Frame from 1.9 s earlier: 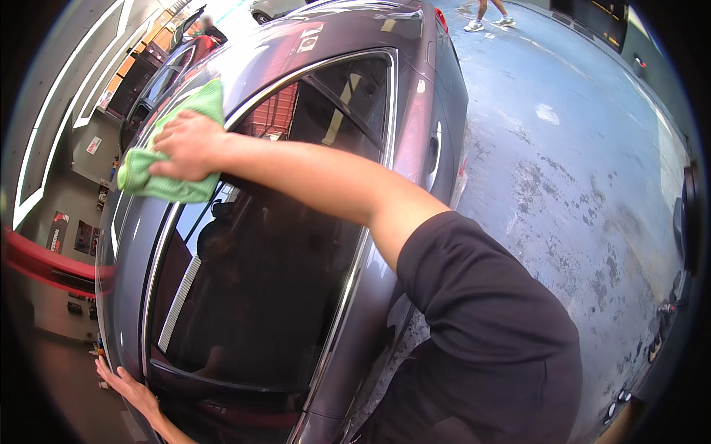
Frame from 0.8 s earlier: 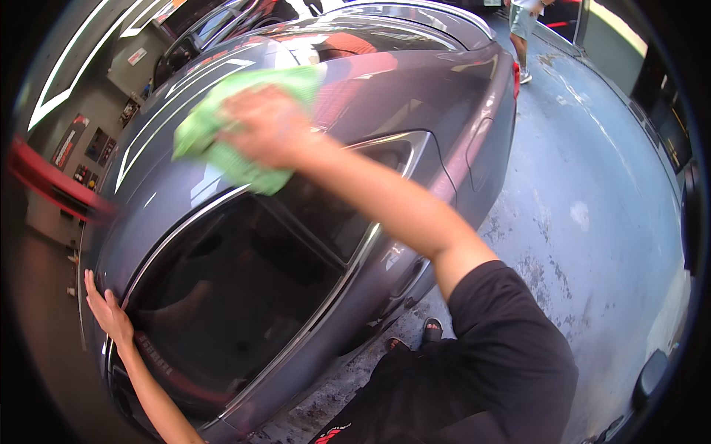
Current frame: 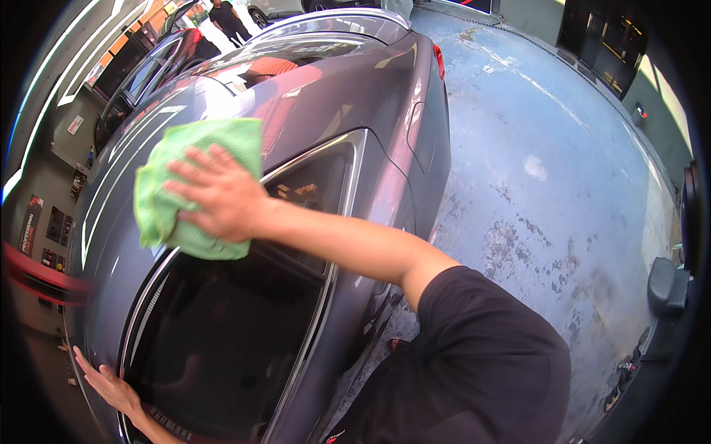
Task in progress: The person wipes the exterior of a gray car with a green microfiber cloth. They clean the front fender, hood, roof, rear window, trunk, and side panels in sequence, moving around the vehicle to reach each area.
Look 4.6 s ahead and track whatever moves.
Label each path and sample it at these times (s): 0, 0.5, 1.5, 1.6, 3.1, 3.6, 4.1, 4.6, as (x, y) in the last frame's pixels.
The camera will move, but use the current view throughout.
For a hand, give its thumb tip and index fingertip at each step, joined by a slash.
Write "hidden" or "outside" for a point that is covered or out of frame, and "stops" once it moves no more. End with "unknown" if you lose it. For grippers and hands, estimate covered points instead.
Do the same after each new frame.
green microfiber cloth: (200, 186) (294, 118) (308, 120) (347, 88) (405, 38) (404, 63) (377, 110) (232, 195)
left hand: (100, 366)/(75, 350) (95, 347)/(65, 340) (137, 260)/(94, 248) (136, 262)/(93, 253) (154, 153)/(108, 162) (153, 182)/(111, 194) (163, 342)/(116, 347) outside
right hand: (187, 218)/(171, 185) (266, 145)/(263, 103) (289, 155)/(280, 113) (334, 91)/(336, 69) (397, 29)/(402, 31) (397, 55)/(407, 54) (355, 110)/(369, 93) (245, 228)/(215, 203)

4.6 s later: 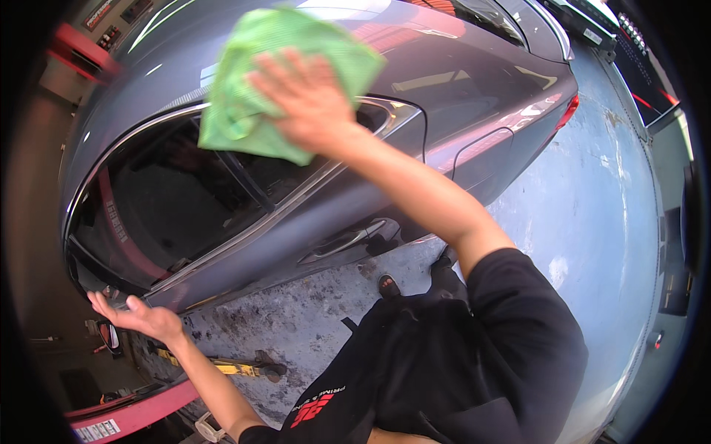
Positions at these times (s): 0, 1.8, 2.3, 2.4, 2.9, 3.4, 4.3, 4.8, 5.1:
green microfiber cloth: (283, 83) hidden (310, 43) (306, 40) (301, 41) (177, 78) (146, 78) (161, 65) (161, 69)
right hand: (276, 120)/(259, 83) (460, 33)/(463, 12) (457, 39)/(463, 15) (460, 42)/(465, 18) (461, 50)/(467, 24) (461, 50)/(467, 24) (472, 42)/(474, 25) (500, 84)/(509, 62) (468, 24)/(477, 14)

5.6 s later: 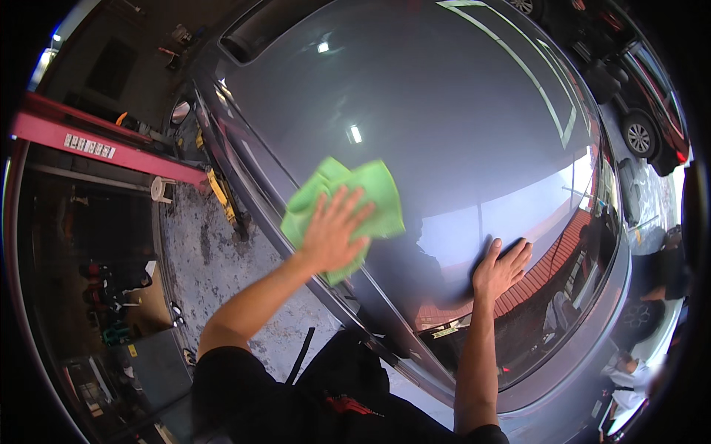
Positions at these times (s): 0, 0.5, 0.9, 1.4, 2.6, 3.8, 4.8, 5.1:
green microfiber cloth: (341, 214) (409, 236) (413, 231) (512, 234) (487, 227) (498, 229) (504, 237) (580, 180)
left hand: (362, 235)/(365, 202) (437, 256)/(437, 212) (289, 120)/(269, 108) (289, 120)/(264, 106) unknown
right hand: (496, 243)/(525, 243) (507, 238)/(529, 237) (360, 216)/(396, 191) (516, 197)/(547, 197) (458, 267)/(469, 253) (537, 219)/(550, 213) (481, 228)/(521, 201) (574, 158)/(591, 164)

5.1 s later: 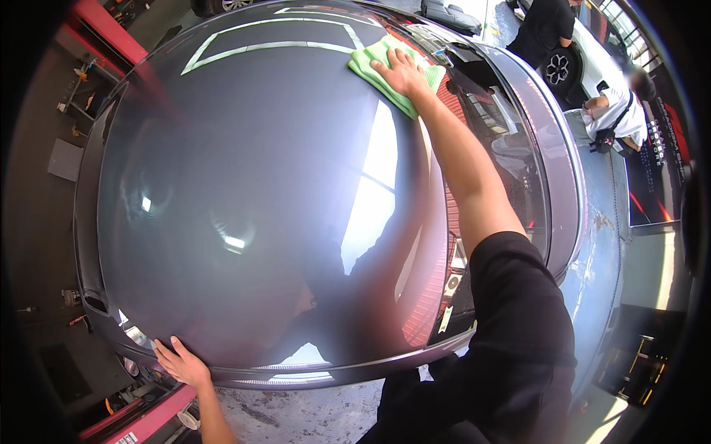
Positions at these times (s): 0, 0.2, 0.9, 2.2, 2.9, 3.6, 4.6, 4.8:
green microfiber cloth: (397, 73) (399, 187) (416, 320) (208, 181) (225, 279) (226, 75) (149, 111) (144, 97)
left hand: (171, 339)/(154, 341) (171, 339)/(153, 341) (174, 335)/(154, 337) (181, 339)/(162, 341) (161, 344)/(150, 341) (170, 347)/(156, 345) (172, 354)/(161, 352) (173, 353)/(164, 353)
right hand: (370, 67)/(391, 49) (380, 202)/(384, 162) (399, 350)/(401, 311) (199, 224)/(198, 169) (233, 273)/(207, 250) (194, 100)/(207, 73) (135, 140)/(137, 115) (126, 117)/(133, 92)

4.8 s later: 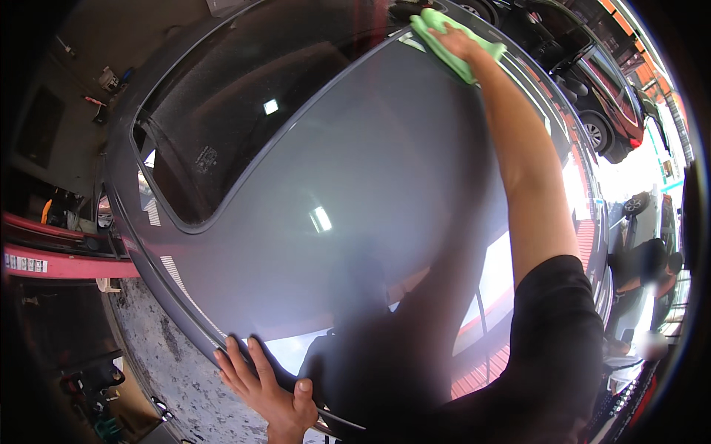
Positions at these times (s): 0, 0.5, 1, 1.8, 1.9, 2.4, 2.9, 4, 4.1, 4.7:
green microfiber cloth: (454, 44) (481, 59) (486, 51) (466, 124) (354, 133) (340, 150) (416, 352) (365, 359) (385, 370) (433, 351)
left hand: (300, 374)/(249, 340) (300, 371)/(249, 336) (304, 377)/(247, 345) (315, 344)/(249, 316) (315, 344)/(244, 316) (323, 341)/(235, 318) (322, 345)/(238, 314) (251, 331)/(202, 308) (250, 328)/(202, 308) (227, 299)/(188, 274)
right hand: (424, 31)/(442, 22) (447, 43)/(470, 38) (455, 36)/(474, 33) (418, 117)/(443, 92) (315, 152)/(330, 108) (305, 168)/(314, 125) (407, 373)/(384, 345) (329, 384)/(323, 346) (346, 394)/(342, 362) (393, 383)/(413, 356)

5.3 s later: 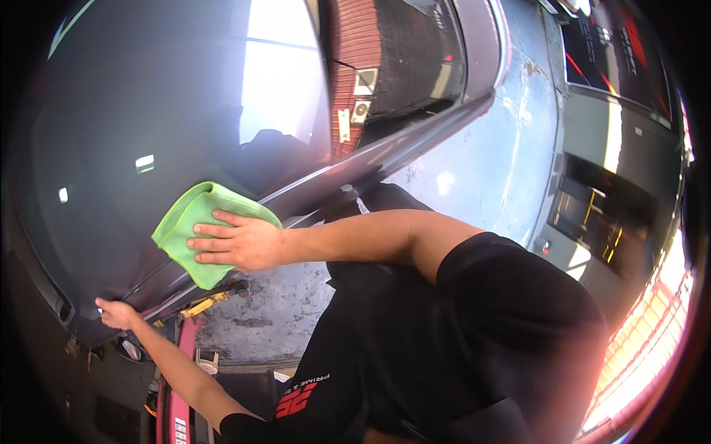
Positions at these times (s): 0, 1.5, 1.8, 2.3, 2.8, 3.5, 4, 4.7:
green microfiber cloth: (213, 232) (396, 237) (369, 241) (355, 242) (357, 232) (357, 156) (250, 216) (319, 165)
left hand: (97, 299)/(106, 313) (312, 284)/(307, 284) (350, 257)/(345, 245) (345, 253)/(344, 246) (360, 229)/(352, 223) (333, 257)/(319, 255) (277, 265)/(266, 258) (237, 286)/(227, 280)
right hand: (236, 261)/(205, 257) (387, 221)/(383, 220) (369, 234)/(361, 238) (348, 235)/(345, 244) (360, 197)/(354, 204) (331, 163)/(339, 152) (230, 231)/(225, 227) (309, 162)/(320, 144)

